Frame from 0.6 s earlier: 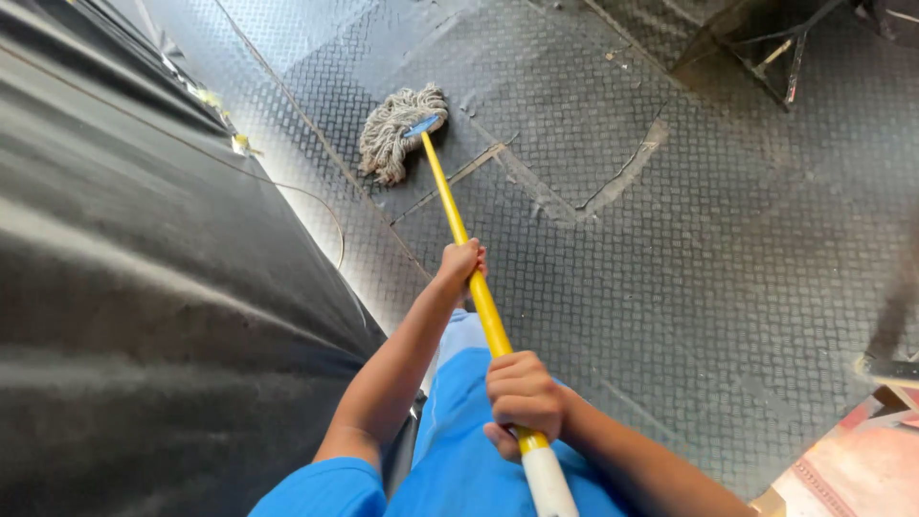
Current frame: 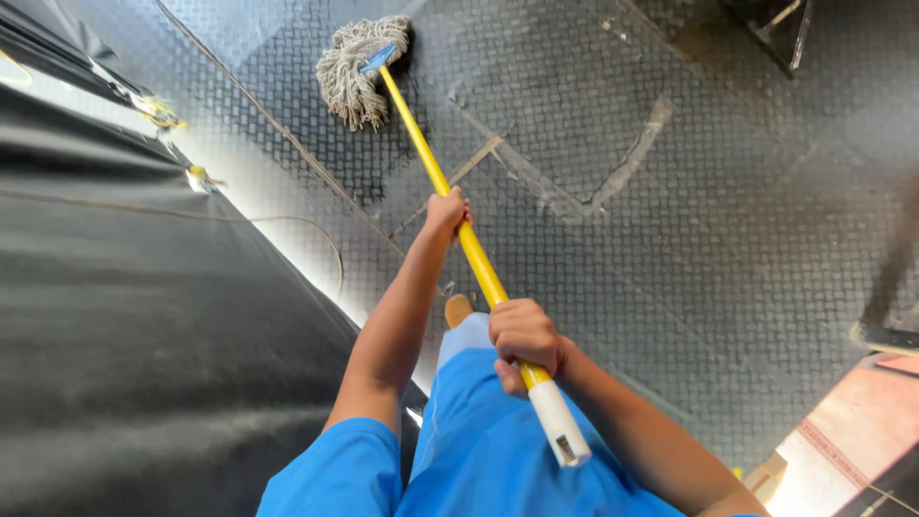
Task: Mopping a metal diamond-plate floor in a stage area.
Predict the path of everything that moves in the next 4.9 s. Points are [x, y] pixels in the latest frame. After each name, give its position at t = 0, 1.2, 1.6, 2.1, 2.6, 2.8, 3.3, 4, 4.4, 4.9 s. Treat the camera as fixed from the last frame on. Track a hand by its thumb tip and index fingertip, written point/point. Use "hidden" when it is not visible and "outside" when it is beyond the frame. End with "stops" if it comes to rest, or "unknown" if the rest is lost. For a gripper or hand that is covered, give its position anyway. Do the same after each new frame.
string mop with yellow handle: [438, 181] outside outside [302, 69] [326, 162] [405, 188] [581, 330] [619, 325] [668, 262] [775, 233]
left hand: [452, 188]/[451, 199] [342, 36]/[334, 3] [356, 34]/[345, 37] [399, 120]/[386, 137] [449, 212]/[417, 230] [512, 256]/[475, 249] [681, 370]/[611, 355] [659, 346]/[611, 339] [712, 294]/[674, 291] [823, 256]/[785, 261]
right hand: [489, 362]/[512, 362] [290, 30]/[317, 37] [286, 47]/[321, 52] [302, 236]/[365, 222] [365, 397]/[426, 375] [503, 403]/[535, 385] outside outside [899, 402]/[884, 401] outside

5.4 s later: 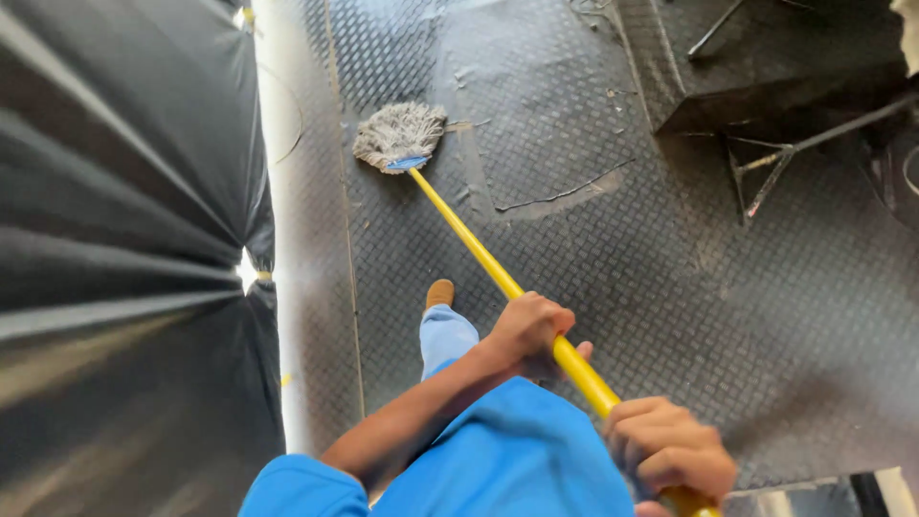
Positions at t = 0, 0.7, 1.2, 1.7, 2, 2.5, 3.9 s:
string mop with yellow handle: [492, 269] [446, 206] [414, 205] [367, 110] [332, 73] [306, 73] [299, 247]
left hand: [579, 350]/[547, 342] [525, 268]/[498, 264] [484, 276]/[460, 278] [441, 183]/[416, 180] [406, 154]/[384, 148] [369, 142]/[349, 137] [392, 278]/[373, 284]
right hand: [636, 505]/[652, 491] [528, 351]/[542, 358] [471, 379]/[486, 377] [410, 217]/[425, 223] [356, 170]/[370, 174] [293, 157]/[320, 161] [347, 403]/[366, 398]

